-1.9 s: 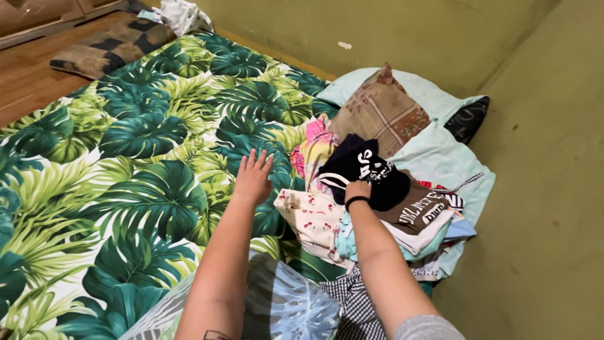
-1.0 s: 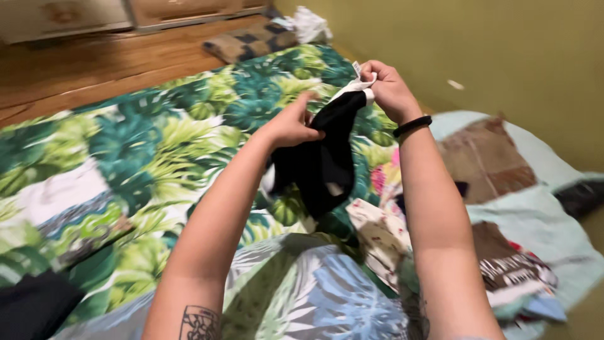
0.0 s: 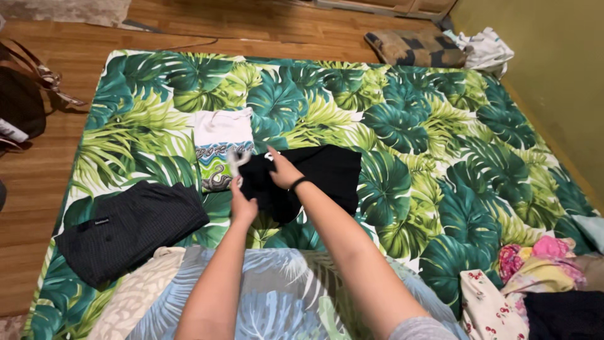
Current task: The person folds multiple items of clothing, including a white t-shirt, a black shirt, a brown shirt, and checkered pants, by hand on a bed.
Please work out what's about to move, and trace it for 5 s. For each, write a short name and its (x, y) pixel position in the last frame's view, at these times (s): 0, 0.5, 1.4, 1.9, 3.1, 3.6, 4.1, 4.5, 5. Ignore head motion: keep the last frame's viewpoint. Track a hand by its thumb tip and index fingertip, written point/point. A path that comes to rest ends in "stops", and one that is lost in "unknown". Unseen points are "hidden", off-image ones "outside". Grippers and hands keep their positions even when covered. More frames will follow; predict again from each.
black shirt with white trim and lettering: (300, 179) (285, 175) (296, 210) (306, 209) (300, 194) (298, 195) (299, 194) (298, 176) (298, 175)
left hand: (254, 199)/(238, 179) (253, 211)/(248, 200) (263, 221)/(263, 221) (269, 157)/(269, 150) (256, 169)/(264, 157) (229, 240)/(249, 234) (236, 228)/(240, 223) (236, 158)/(232, 169) (232, 186)/(228, 186)
right hand: (272, 169)/(267, 149) (335, 186)/(333, 177) (347, 224)/(356, 220) (354, 227)/(360, 223) (347, 201)/(351, 191) (366, 246)/(361, 236) (368, 228)/(365, 221) (365, 176)/(368, 178) (363, 186)/(369, 190)

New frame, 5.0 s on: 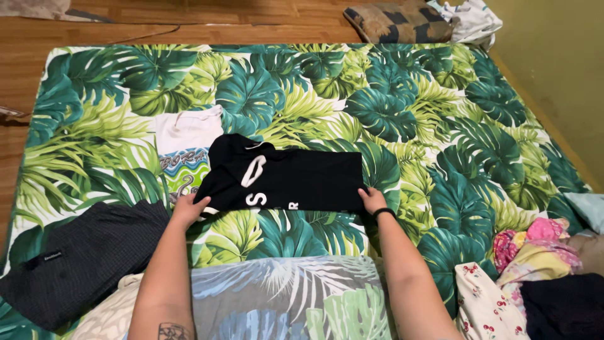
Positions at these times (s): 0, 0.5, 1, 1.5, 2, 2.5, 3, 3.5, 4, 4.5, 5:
black shirt with white trim and lettering: (283, 179) (285, 197) (284, 201) (286, 194) (287, 196) (291, 204) (293, 200) (289, 216) (286, 215) (289, 212) (282, 200)
left hand: (211, 198)/(208, 198) (211, 227)/(205, 209) (241, 215)/(247, 209) (232, 219)/(235, 213) (242, 191)/(238, 186) (254, 165)/(256, 154) (256, 169)/(252, 153) (247, 237)/(257, 229) (223, 238)/(236, 224) (215, 224)/(223, 218) (230, 166)/(227, 163)
right hand: (355, 186)/(361, 189) (361, 205)/(371, 202) (281, 196)/(268, 184) (266, 220)/(264, 216) (325, 177)/(321, 168) (354, 173)/(348, 162) (361, 183)/(361, 174) (374, 222)/(370, 213) (283, 249)/(271, 243) (271, 249)/(262, 240) (287, 154)/(287, 146)

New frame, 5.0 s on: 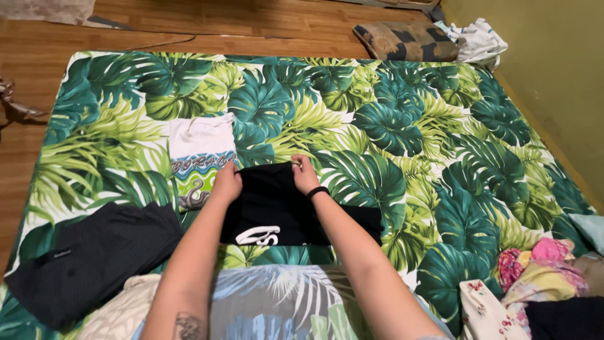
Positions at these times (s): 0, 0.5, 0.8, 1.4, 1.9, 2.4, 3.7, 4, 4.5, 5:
black shirt with white trim and lettering: (286, 210) (288, 214) (292, 212) (297, 214) (292, 226) (286, 219) (285, 223) (254, 224) (257, 219) (257, 207)
left hand: (237, 173)/(234, 171) (255, 175)/(254, 160) (257, 178)/(248, 161) (259, 194)/(254, 189) (246, 240)/(259, 229) (226, 209)/(223, 203) (251, 220)/(240, 198) (214, 214)/(195, 205) (219, 200)/(218, 214) (234, 205)/(220, 186)
right hand: (293, 165)/(293, 157) (345, 216)/(346, 202) (358, 201)/(358, 197) (368, 202)/(365, 196) (307, 227)/(308, 205) (277, 201)/(283, 197) (356, 194)/(365, 191) (281, 187)/(287, 178) (219, 237)/(219, 216) (263, 201)/(261, 191)

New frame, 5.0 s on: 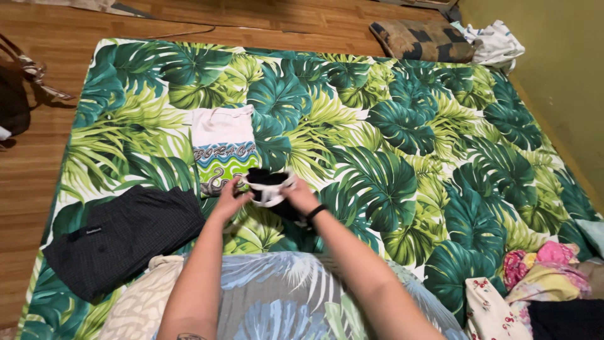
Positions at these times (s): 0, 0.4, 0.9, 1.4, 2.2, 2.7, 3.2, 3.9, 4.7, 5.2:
black shirt with white trim and lettering: (277, 195) (300, 200) (296, 199) (296, 196) (245, 156) (231, 150) (230, 176) stops
navy shorts: (566, 319) (566, 319) (566, 319) (566, 319) (566, 319) (566, 319) (566, 319) (566, 319) (593, 324) (540, 307)
left hand: (253, 194)/(239, 176) (283, 191)/(281, 186) (292, 188)/(283, 195) (281, 194)/(280, 172) (240, 157)/(231, 130) (222, 150)/(215, 131) (310, 156)/(305, 133) (508, 261)/(528, 240) (502, 269)/(514, 259) (516, 258)/(530, 248)
right hand: (281, 191)/(280, 181) (312, 166)/(310, 159) (305, 189)/(314, 196) (304, 193)/(310, 181) (255, 151)/(257, 129) (240, 148)/(241, 129) (349, 169)/(361, 152) (549, 282)/(583, 279) outside (504, 324)/(513, 302)

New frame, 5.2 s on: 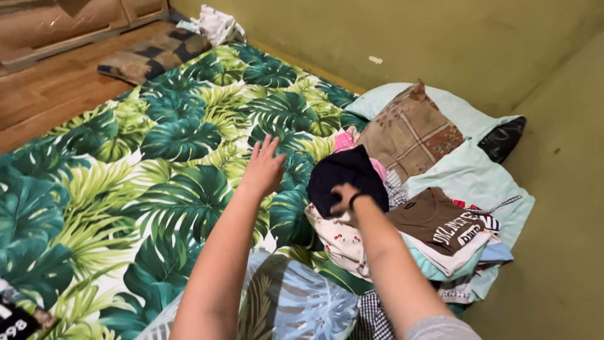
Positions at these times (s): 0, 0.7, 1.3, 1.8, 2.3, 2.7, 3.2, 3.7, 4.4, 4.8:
navy shorts: (345, 181) (353, 172) (234, 187) (108, 277) outside (68, 288) (35, 288) (46, 274) (64, 285) (3, 246)
left hand: (281, 172)/(284, 157) (300, 169)/(307, 152) (159, 129)/(163, 121) outside outside outside outside outside outside outside
right hand: (331, 213)/(330, 192) (337, 168)/(341, 163) (249, 141)/(238, 131) (185, 171)/(174, 180) (141, 195)/(135, 202) (117, 222)/(113, 202) (117, 205)/(106, 196) (101, 181)/(116, 172) (66, 149)/(58, 121) outside

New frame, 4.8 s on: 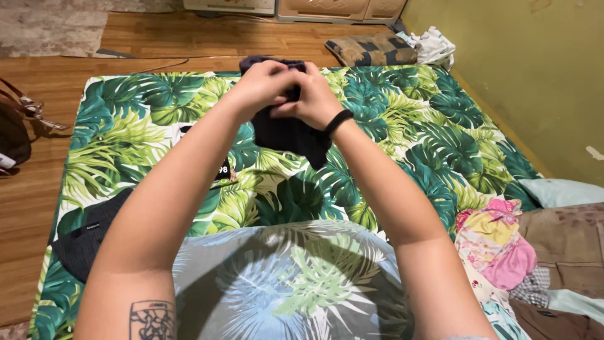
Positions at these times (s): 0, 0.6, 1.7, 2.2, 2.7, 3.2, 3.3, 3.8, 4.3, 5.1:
navy shorts: (288, 123) (284, 169) (268, 178) (266, 159) (265, 162) (268, 166) (271, 167) (281, 130) (248, 122) (81, 225)
left hand: (297, 75)/(294, 73) (260, 132)/(255, 109) (249, 212)/(257, 197) (248, 153)/(241, 158) (249, 163)/(232, 158) (252, 177)/(245, 166) (253, 177)/(250, 169) (254, 139)/(257, 124) (217, 138)/(218, 117) (51, 257)/(41, 238)
right hand: (279, 106)/(283, 81) (309, 127)/(308, 105) (305, 201)/(294, 191) (289, 142)/(297, 144) (288, 157)/(300, 149) (293, 175)/(290, 157) (294, 174)/(287, 162) (310, 144)/(305, 132) (287, 135)/(280, 122) (126, 209)/(108, 203)

